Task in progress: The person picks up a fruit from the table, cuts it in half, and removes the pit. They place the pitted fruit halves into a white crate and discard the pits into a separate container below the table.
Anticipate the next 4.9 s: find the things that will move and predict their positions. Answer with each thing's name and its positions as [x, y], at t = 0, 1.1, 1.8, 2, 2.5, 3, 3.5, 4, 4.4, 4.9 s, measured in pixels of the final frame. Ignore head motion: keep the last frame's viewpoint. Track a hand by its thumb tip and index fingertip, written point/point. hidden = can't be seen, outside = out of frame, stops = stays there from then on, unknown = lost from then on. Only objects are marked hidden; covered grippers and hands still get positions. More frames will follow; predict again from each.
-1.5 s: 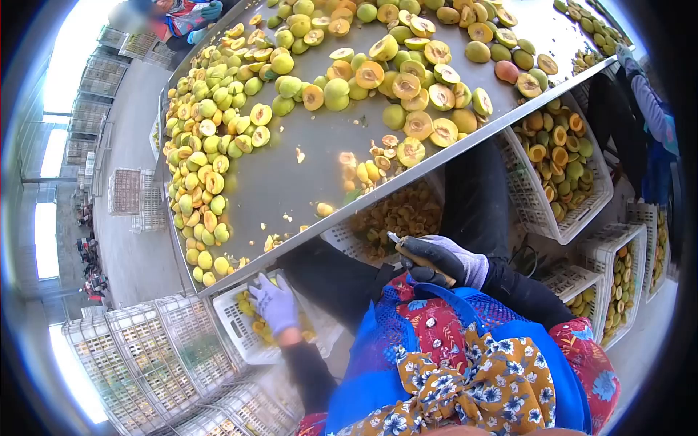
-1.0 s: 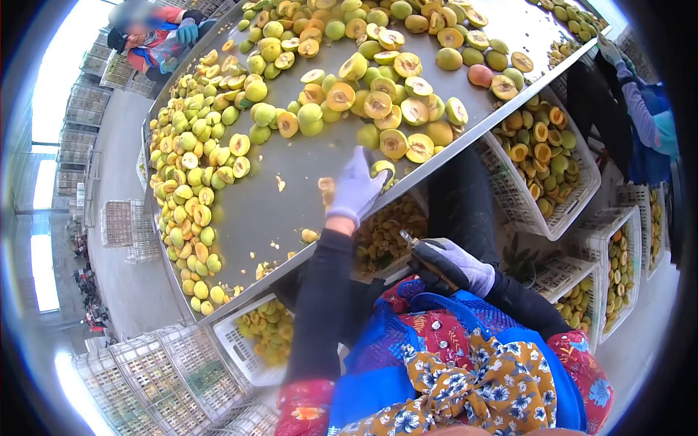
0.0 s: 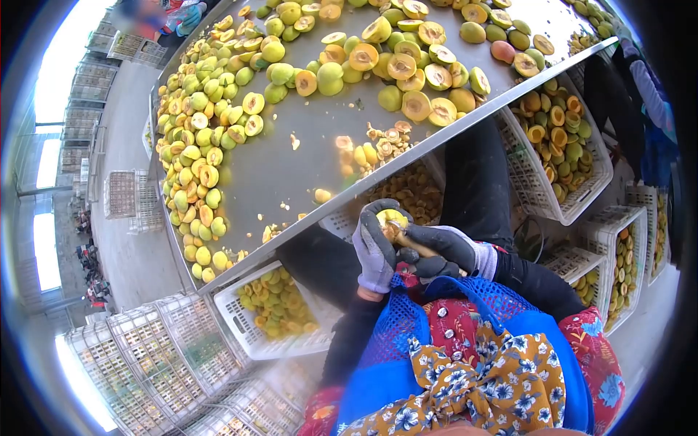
wooden-handled pitting tool: [417, 245] [427, 219] [405, 212] [402, 222] [415, 235] [410, 231] [420, 211] [402, 221] [399, 235] [414, 241]
yellow-green fruit half: [330, 88] [322, 77] [383, 204] [382, 213] [395, 212] hidden hidden hidden hidden hidden
light green fruit half: [329, 74] [319, 64] [352, 114] [352, 114] [352, 114] [352, 114] [362, 124] [377, 210] [379, 224] [400, 225]
left hand: [367, 212]/[391, 205] [340, 74]/[327, 54] [401, 222]/[383, 183] [398, 222]/[378, 189] [378, 191]/[404, 196] [254, 259]/[237, 264] [355, 118]/[361, 119] [370, 203]/[373, 188] [369, 215]/[378, 206] [388, 212]/[399, 215]
right hand: [409, 225]/[399, 247] [421, 219]/[427, 236] [399, 222]/[413, 213] [398, 234]/[413, 226] [409, 218]/[413, 240] [400, 230]/[403, 239] [415, 228]/[409, 209] [402, 230]/[411, 222] [397, 253]/[407, 242] [400, 249]/[403, 264]

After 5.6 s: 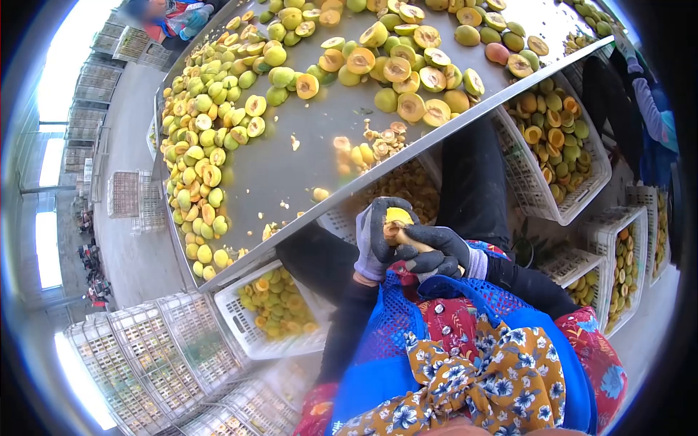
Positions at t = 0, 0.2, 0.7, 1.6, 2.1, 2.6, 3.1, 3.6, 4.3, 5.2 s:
wooden-handled pitting tool: [412, 242] [412, 242] [414, 233] [429, 216] [432, 201] [399, 212] [398, 226] [414, 238] [409, 238] [449, 191]
orange-fleshed fruit half: [411, 107] [411, 107] [411, 107] [412, 106] [389, 133] [378, 203] [384, 207] [396, 213] [327, 239] hidden
yellow-fleshed fruit half: [436, 112] [436, 112] [436, 112] [436, 112] [436, 112] [436, 112] [436, 112] [436, 112] [436, 112] [400, 131]
left hand: [400, 212]/[409, 209] [385, 199]/[405, 203] [364, 206]/[389, 207] [407, 105]/[401, 78] [391, 129]/[386, 123] [342, 184]/[376, 180] [368, 204]/[373, 193] [381, 202]/[395, 197] [310, 231]/[319, 224] [409, 127]/[403, 116]
right hand: [409, 225]/[410, 248] [407, 223]/[404, 248] [416, 208]/[408, 241] [421, 222]/[430, 218] [426, 208]/[432, 202] [396, 225]/[407, 215] [401, 251]/[396, 245] [406, 220]/[405, 243] [403, 222]/[409, 247] [444, 195]/[445, 204]

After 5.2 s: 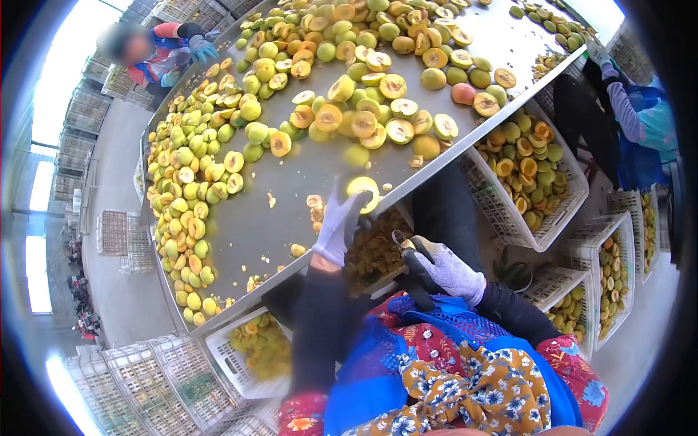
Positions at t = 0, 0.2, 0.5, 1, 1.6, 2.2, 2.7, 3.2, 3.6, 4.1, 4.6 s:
wooden-handled pitting tool: [411, 249] [384, 256] [378, 273] [388, 283] [384, 281] [383, 297] [386, 277] [399, 266] [413, 258] [423, 260] [379, 259]
yellow-fleshed fruit half: [363, 194] [359, 243] [360, 264] [376, 266] [369, 270] [365, 278] [336, 276] hidden hidden hidden hidden
green fruit half: [356, 156] [356, 156] [356, 156] [356, 156] [356, 156] [356, 156] [356, 156] [356, 156] [356, 156] [356, 166] [345, 241]
left hand: [371, 191]/[367, 178] [345, 225]/[363, 224] [350, 256]/[361, 250] [362, 259]/[365, 253] [376, 269]/[377, 256] [341, 267]/[372, 262] [312, 268]/[338, 257] [238, 327]/[227, 333] [236, 248]/[218, 245] [368, 167]/[353, 157] [319, 224]/[347, 220]
right hand: [406, 254]/[409, 260] [382, 267]/[390, 257] [374, 286]/[385, 276] [381, 293]/[383, 290] [379, 284]/[378, 284] [380, 279]/[379, 301] [386, 257]/[385, 287] [390, 253]/[396, 274] [402, 247]/[407, 265] [413, 255]/[409, 267] [378, 272]/[386, 262]

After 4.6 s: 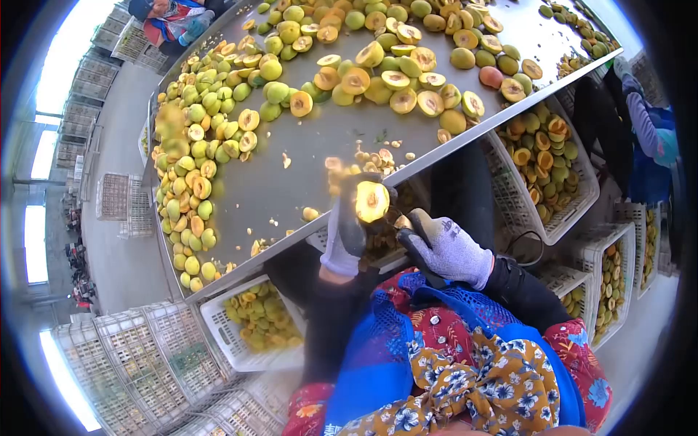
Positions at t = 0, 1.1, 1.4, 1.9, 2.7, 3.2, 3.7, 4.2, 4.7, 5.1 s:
wooden-handled pitting tool: [405, 225] [420, 233] [402, 245] [412, 233] [390, 234] [394, 244] [400, 249] [409, 268] [410, 265] [399, 280]
green fruit half: [371, 202] [364, 235] hidden hidden hidden hidden hidden hidden hidden hidden
orange-fleshed fruit half: [354, 81] [354, 81] [354, 81] [357, 78] [371, 224] [378, 234] [383, 240] [390, 244] [396, 241] [385, 245]
left hand: [347, 181]/[375, 180] [343, 219]/[366, 217] [260, 277]/[247, 275] [363, 83]/[340, 68] [354, 213]/[367, 209] [361, 225]/[372, 219] [365, 228]/[379, 224] [370, 234]/[391, 228] [375, 231]/[403, 226] [375, 231]/[396, 234]
right hand: [403, 238]/[412, 228] [421, 213]/[417, 249] [399, 247]/[397, 244] [409, 240]/[418, 229] [388, 248]/[398, 238] [392, 256]/[403, 252] [402, 263]/[404, 257] [405, 252]/[407, 278] [412, 248]/[416, 272] [398, 257]/[395, 283]

